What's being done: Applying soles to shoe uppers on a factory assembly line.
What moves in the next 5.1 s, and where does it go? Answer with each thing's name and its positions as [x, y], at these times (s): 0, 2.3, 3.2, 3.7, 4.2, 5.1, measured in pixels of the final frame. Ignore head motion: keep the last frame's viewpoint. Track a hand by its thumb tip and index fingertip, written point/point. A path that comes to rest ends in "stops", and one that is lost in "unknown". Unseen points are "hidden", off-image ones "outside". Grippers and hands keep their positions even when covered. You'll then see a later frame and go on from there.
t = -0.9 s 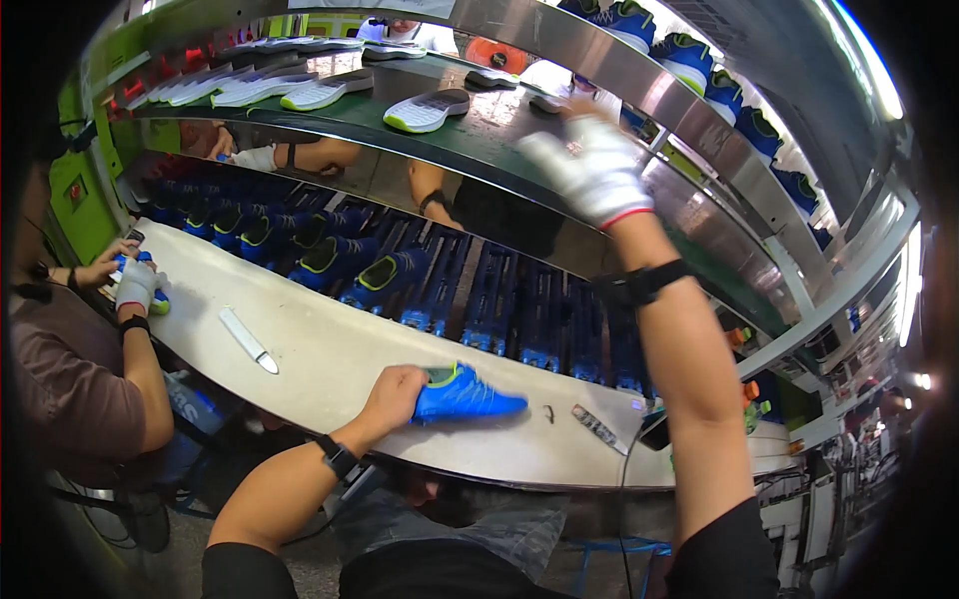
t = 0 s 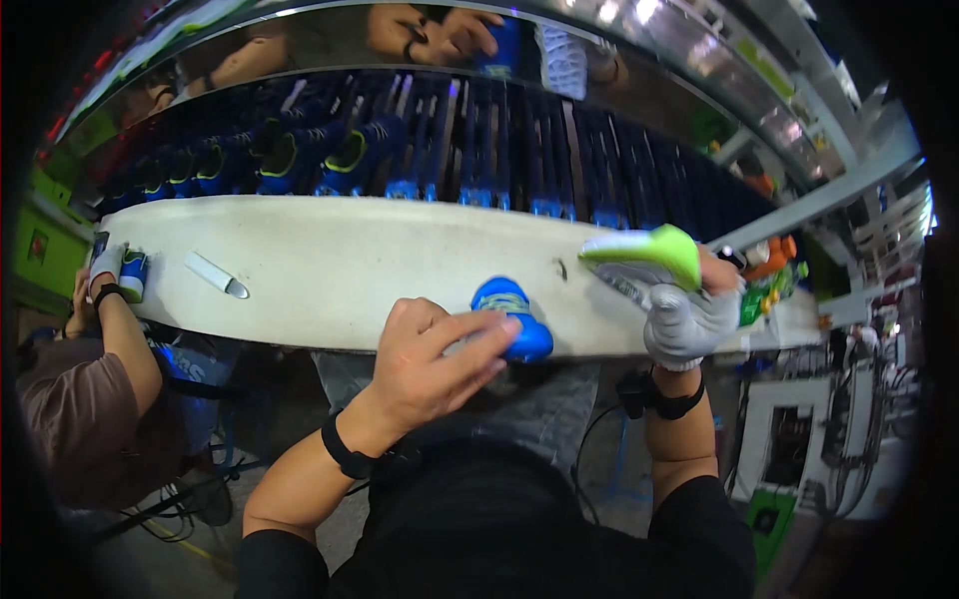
blue shoe upper with lime laces: [508, 317] [519, 346] [498, 368] [426, 355] [398, 289] [464, 286]
white and lime shoe sole: [644, 256] [539, 396] [515, 433] [489, 367] [477, 280] [501, 299]
left hand: [488, 357]/[506, 330] [520, 408]/[498, 386] [476, 437]/[462, 399] [424, 399]/[423, 300] [395, 334]/[379, 244] [460, 293]/[496, 188]
right hand: [649, 297]/[666, 255] [510, 444]/[551, 352] [506, 442]/[531, 416] [481, 371]/[481, 291] [549, 230]/[512, 212] [506, 188]/[477, 182]

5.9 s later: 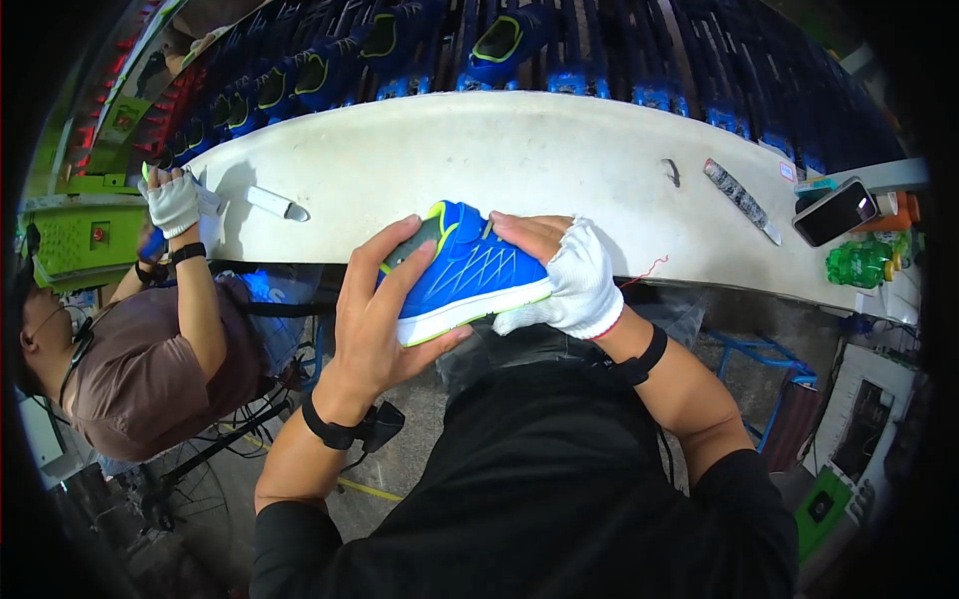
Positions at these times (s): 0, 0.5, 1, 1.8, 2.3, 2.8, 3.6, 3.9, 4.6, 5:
blue shoe upper with lime laces: [465, 270] [638, 243] hidden hidden hidden hidden hidden hidden hidden hidden
white and lime shoe sole: [474, 311] [649, 309] hidden hidden hidden hidden hidden hidden hidden hidden
blue shoe upper with lime laces: [509, 40] [509, 40] [513, 25] [444, 171] [537, 248] [570, 245] [535, 237] [504, 275] [524, 280] [592, 281]
white and lime shoe sole: hidden hidden hidden hidden [781, 223] [582, 320] [540, 294] [484, 330] [509, 330] [622, 341]
left hand: [463, 326]/[433, 242] [511, 120]/[482, 72] [500, 52]/[478, 58] [562, 179]/[567, 122] [547, 288]/[568, 256] [572, 346]/[533, 299] [521, 330]/[469, 264] [502, 365]/[497, 247] [492, 340]/[497, 260] [592, 347]/[574, 310]
right hand: [495, 329]/[497, 226] [611, 353]/[684, 214] unknown

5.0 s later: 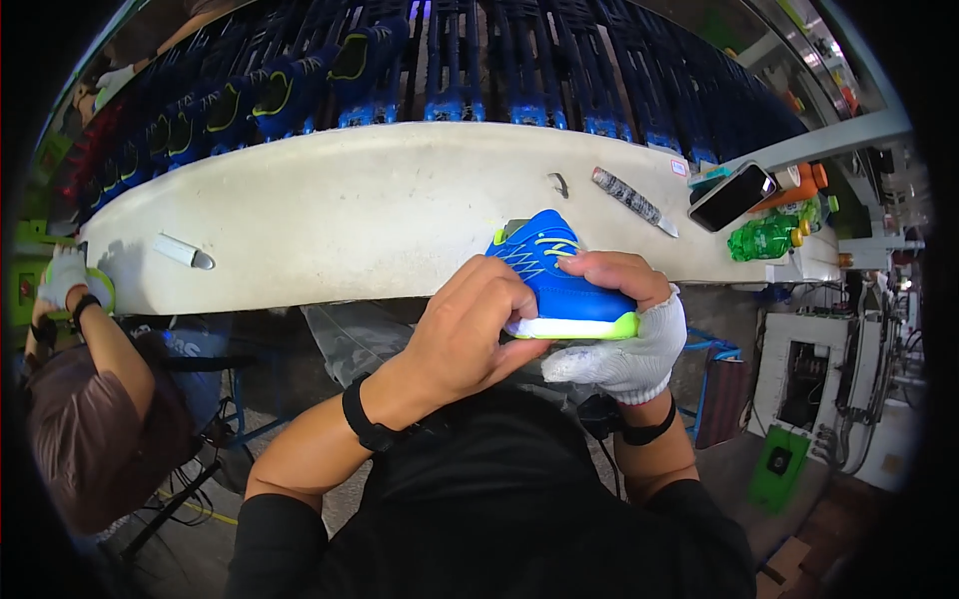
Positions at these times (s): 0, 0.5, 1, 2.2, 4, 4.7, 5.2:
blue shoe upper with lime laces: [551, 273] [543, 272] [439, 240] [528, 275] hidden hidden hidden
white and lime shoe sole: [572, 328] [561, 327] [501, 235] [556, 263] hidden hidden hidden
blue shoe upper with lime laces: [364, 54] [364, 54] [364, 54] [364, 54] [400, 54] [434, 234] [457, 256]
left hand: [542, 342]/[526, 307] [494, 327]/[490, 279] [448, 300]/[437, 186] [473, 292]/[500, 221] [378, 66]/[367, 77] [397, 229]/[384, 187] [450, 300]/[457, 244]
right hand: [537, 369]/[585, 272] [570, 345]/[605, 285] [454, 314]/[468, 130] [514, 258]/[538, 154] unknown

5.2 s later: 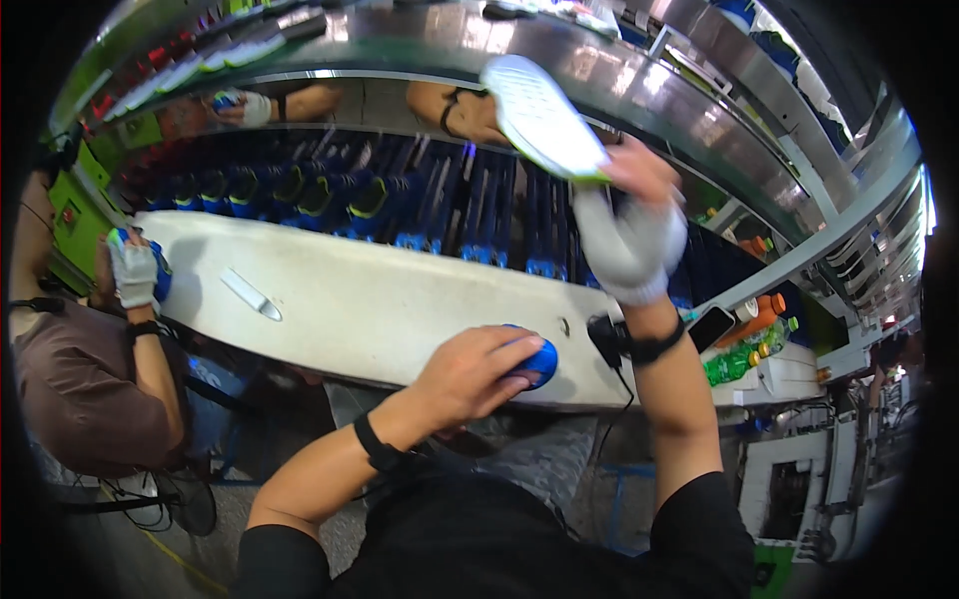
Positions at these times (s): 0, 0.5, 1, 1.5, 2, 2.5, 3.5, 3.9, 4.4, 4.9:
blue shoe upper with lime laces: [529, 358] [530, 361] [526, 362] [505, 357] [472, 374] [523, 380] [530, 390] [474, 355] [456, 330] [541, 341]
white and lime shoe sole: [545, 120] [545, 408] [533, 400] [502, 385] [475, 399] [512, 412] [537, 426] [516, 352] [493, 329] [568, 336]
left hand: [523, 382]/[545, 346] [509, 415]/[494, 398] [522, 430]/[488, 410] [479, 419]/[455, 366] [449, 429]/[433, 365] [483, 433]/[493, 382] [481, 431]/[482, 397] [471, 400]/[482, 321] [458, 354]/[452, 286] [545, 369]/[538, 304]
right hand: [565, 184]/[596, 174] [550, 434]/[558, 410] [523, 436]/[553, 410] [481, 418]/[520, 407] [478, 428]/[497, 410] [499, 440]/[537, 378] [564, 461]/[577, 410] [486, 397]/[503, 296] [538, 294]/[516, 263] [612, 312]/[561, 271]

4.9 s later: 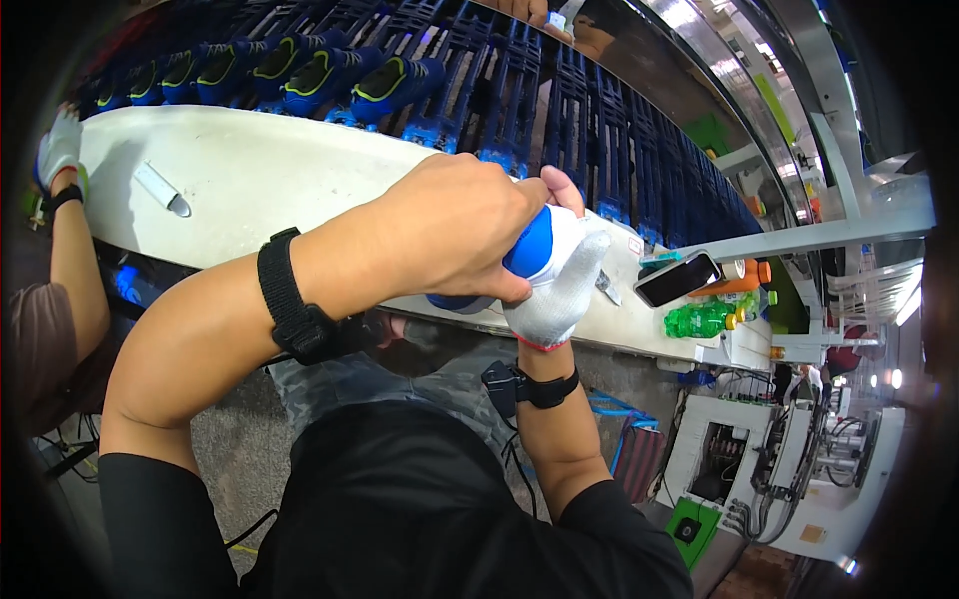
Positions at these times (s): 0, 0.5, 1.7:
blue shoe upper with lime laces: [524, 247] [505, 308] [457, 303]
white and lime shoe sole: [563, 247] [539, 318] [467, 373]
left hand: [512, 285]/[513, 204] [458, 340]/[507, 257] [438, 312]/[403, 161]
right hand: [609, 230]/[546, 170] [493, 316]/[533, 240] [462, 403]/[525, 271]

